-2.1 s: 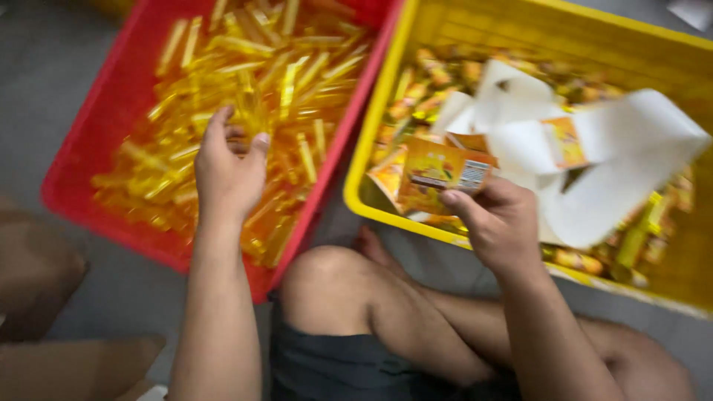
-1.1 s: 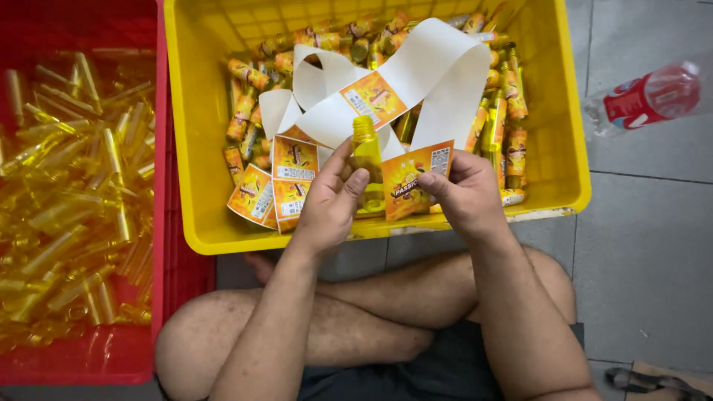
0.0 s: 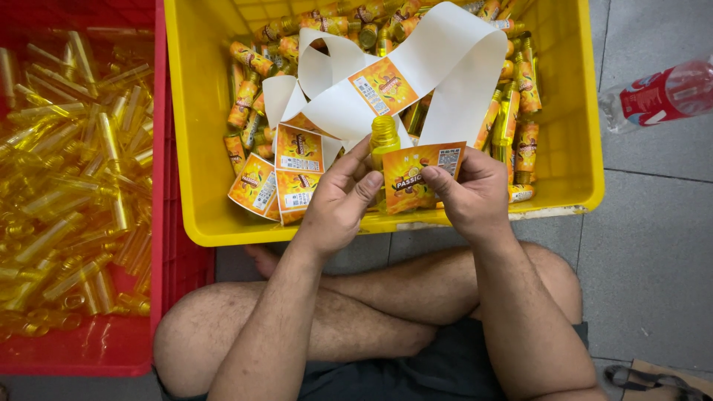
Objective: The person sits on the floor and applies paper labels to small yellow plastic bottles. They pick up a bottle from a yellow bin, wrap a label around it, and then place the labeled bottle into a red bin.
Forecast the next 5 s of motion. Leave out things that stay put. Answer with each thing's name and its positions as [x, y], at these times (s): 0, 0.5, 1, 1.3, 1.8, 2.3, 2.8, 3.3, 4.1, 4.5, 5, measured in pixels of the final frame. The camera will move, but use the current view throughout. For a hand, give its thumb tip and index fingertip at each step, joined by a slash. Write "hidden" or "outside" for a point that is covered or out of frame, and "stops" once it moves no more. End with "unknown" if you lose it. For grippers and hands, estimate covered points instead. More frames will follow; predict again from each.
small yellow plastic bottle: [387, 164] [387, 166] [392, 170] [390, 176] [387, 182] [390, 185] [411, 200] [408, 188] [380, 187] [510, 93] [569, 112]
orange paper label: [422, 178] [421, 179] [422, 181] [414, 183] [409, 187] [412, 189] [418, 203] [412, 195] [386, 185] [511, 99] [568, 113]
long white label backing strip: [381, 95] [381, 95] [381, 95] [381, 95] [381, 95] [381, 95] [381, 95] [381, 95] [381, 95] [381, 95] [393, 107]
left hand: [375, 175]/[380, 132] [375, 178]/[380, 134] [380, 181]/[387, 137] [373, 185]/[387, 137] [405, 225]/[408, 170] [399, 214]/[407, 178] [403, 241]/[408, 191] [398, 220]/[398, 169] [384, 193]/[384, 173] [396, 195]/[384, 148] [371, 166]/[368, 158]
right hand: [432, 173]/[432, 167] [431, 173]/[431, 167] [430, 174]/[429, 169] [438, 169]/[430, 171] [439, 170]/[430, 182] [442, 170]/[435, 184] [438, 178]/[434, 200] [423, 174]/[415, 191] [371, 213]/[384, 167] [514, 115]/[520, 105] [475, 148]/[486, 104]

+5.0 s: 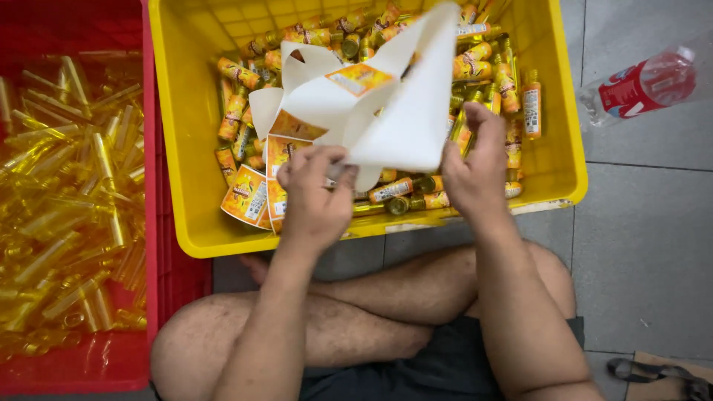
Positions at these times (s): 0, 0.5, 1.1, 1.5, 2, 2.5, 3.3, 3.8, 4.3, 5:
orange paper label: hidden hidden hidden hidden hidden [336, 126] [382, 143] [381, 196] [427, 179] [513, 148]
long white label backing strip: [373, 111] [379, 116] [401, 103] [371, 108] [374, 70] [375, 101] [382, 119] [363, 141] [363, 144] [347, 107]
left hand: [355, 170]/[352, 162] [356, 176]/[350, 164] [392, 195]/[375, 152] [396, 189]/[394, 179] [321, 172]/[274, 129] [322, 202]/[331, 158] [367, 200]/[374, 186] [369, 211]/[379, 220] [369, 212]/[377, 222] [315, 175]/[292, 123]
right hand: [456, 146]/[464, 103] [389, 216]/[376, 172] [520, 140]/[527, 105] [455, 119]/[440, 107] [510, 119]/[583, 105] [388, 174]/[394, 163] [386, 172]/[462, 111] [388, 210]/[371, 199] [392, 202]/[375, 204] [538, 160]/[524, 135]

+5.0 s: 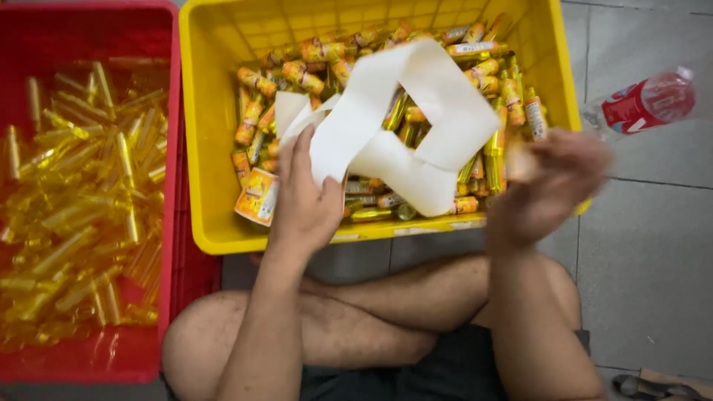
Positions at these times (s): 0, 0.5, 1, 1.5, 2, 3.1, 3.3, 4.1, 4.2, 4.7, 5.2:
small yellow plastic bottle: hidden hidden hidden [174, 213] [363, 165] [379, 179] [380, 180] [387, 185] [388, 186] [389, 191] [393, 199]
orange paper label: [526, 163] [204, 256] [125, 255] [336, 188] [450, 173] [414, 193] [412, 194] [414, 198] [413, 198] [416, 203] [415, 207]
long white label backing strip: [362, 117] [377, 114] stops
left hand: [329, 181]/[310, 131] [186, 264]/[134, 231] [150, 318]/[157, 283] [193, 239]/[158, 201] [350, 167]/[368, 147] [364, 169]/[391, 141] [363, 169]/[393, 140] [378, 181]/[402, 162] [399, 203]/[402, 167] [387, 196]/[397, 158] [408, 223]/[410, 173]
right hand: [551, 175]/[537, 151] [268, 290]/[236, 203] [140, 246]/[142, 249] [338, 200]/[356, 202] [457, 171]/[469, 167] [426, 184]/[431, 185] [425, 185]/[431, 184] [424, 188]/[429, 187] [426, 188]/[430, 189] [432, 191]/[436, 195] [435, 183]/[433, 201]

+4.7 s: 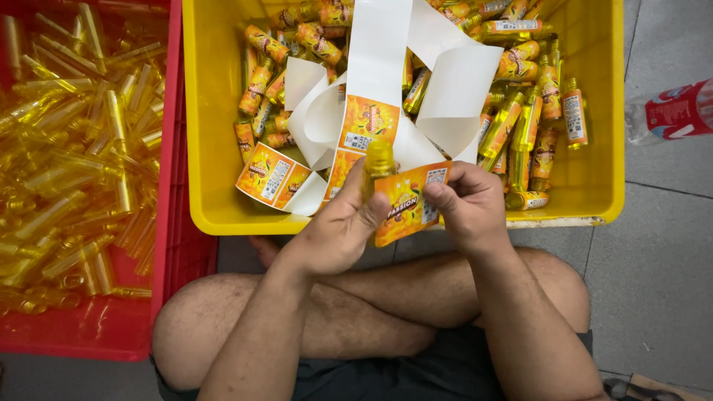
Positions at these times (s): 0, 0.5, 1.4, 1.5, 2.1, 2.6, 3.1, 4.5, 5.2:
small yellow plastic bottle: [382, 189] [385, 199] [400, 195] [401, 191] [390, 203] [356, 181] [368, 191] [551, 99] [556, 100]
orange paper label: [411, 203] [409, 207] [406, 203] [405, 198] [393, 211] [370, 185] [379, 188] [555, 102] [559, 102]
orange paper label: [369, 124] [369, 124] [369, 124] [369, 124] [369, 124] [369, 124] [369, 124] [369, 124] [373, 168]
long white label backing strip: [374, 92] [374, 92] [374, 92] [374, 92] [374, 92] [374, 92] [374, 92] [378, 100] [369, 112]
left hand: [378, 197]/[394, 152] [400, 229]/[406, 172] [394, 223]/[393, 175] [389, 211]/[392, 181] [386, 210]/[394, 167] [350, 173]/[341, 163] [375, 222]/[367, 178] [358, 183]/[320, 148] [374, 200]/[379, 195]
right hand: [431, 188]/[434, 192] [434, 181]/[430, 200] [423, 184]/[416, 197] [423, 179]/[418, 190] [391, 202]/[404, 170] [383, 217]/[384, 171] [397, 214]/[398, 170] [480, 132]/[515, 100] [381, 182]/[377, 174]

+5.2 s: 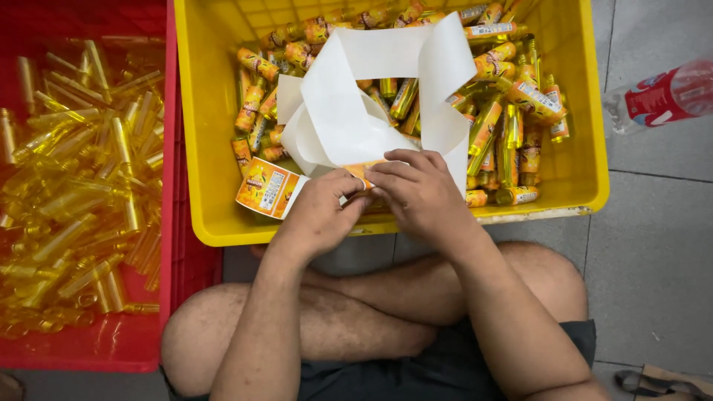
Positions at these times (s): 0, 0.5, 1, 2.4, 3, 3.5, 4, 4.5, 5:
small yellow plastic bottle: hidden hidden hidden hidden [65, 144] [367, 153] [382, 166] [391, 162] [399, 165]
orange paper label: [362, 174] [371, 172] [370, 188] [47, 224] [259, 186] [456, 189] [445, 179] [447, 183] [447, 185]
long white label backing strip: [356, 123] [365, 122] [365, 126] [356, 106] stops
left hand: [364, 204]/[369, 199] [373, 208]/[369, 214] [376, 215]/[365, 228] [89, 232]/[68, 215] [85, 154]/[60, 139] [360, 163]/[354, 135] [371, 164]/[376, 138] [382, 171]/[378, 138] [388, 175]/[388, 140]
right hand: [369, 186]/[366, 179] [379, 195]/[377, 186] [382, 199]/[378, 193] [104, 208]/[112, 211] [295, 184]/[299, 180] [469, 168]/[465, 178] [452, 161]/[449, 168] stops

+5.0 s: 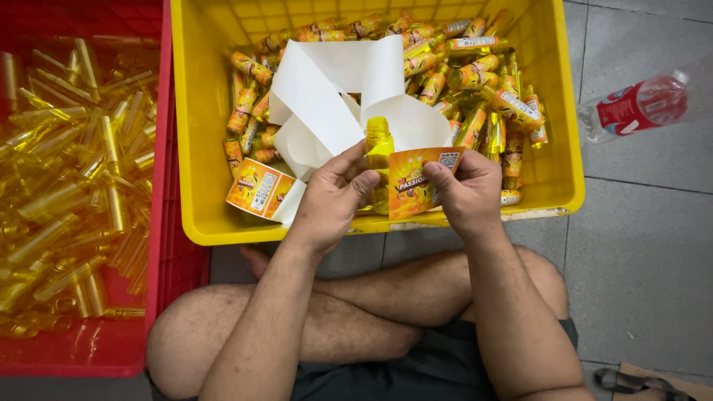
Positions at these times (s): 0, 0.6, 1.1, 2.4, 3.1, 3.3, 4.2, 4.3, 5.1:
small yellow plastic bottle: [380, 165] [386, 169] [389, 172] [374, 180] [374, 175] [377, 179] [392, 191] [389, 186] [448, 107]
orange paper label: [424, 180] [421, 182] [420, 184] [400, 183] [405, 178] [406, 180] [399, 195] [397, 190] [453, 113]
left hand: [370, 174]/[370, 141] [376, 181]/[376, 144] [375, 182]/[379, 150] [338, 161]/[400, 152] [399, 216]/[396, 171] [396, 203]/[393, 179] [386, 212]/[386, 161] [384, 205]/[387, 170] [363, 178]/[320, 125]
right hand: [432, 165]/[431, 166] [427, 170]/[430, 170] [426, 171]/[428, 170] [425, 165]/[422, 173] [431, 163]/[428, 170] [433, 162]/[428, 170] [409, 176]/[408, 190] [407, 175]/[407, 184] [454, 136]/[460, 128]

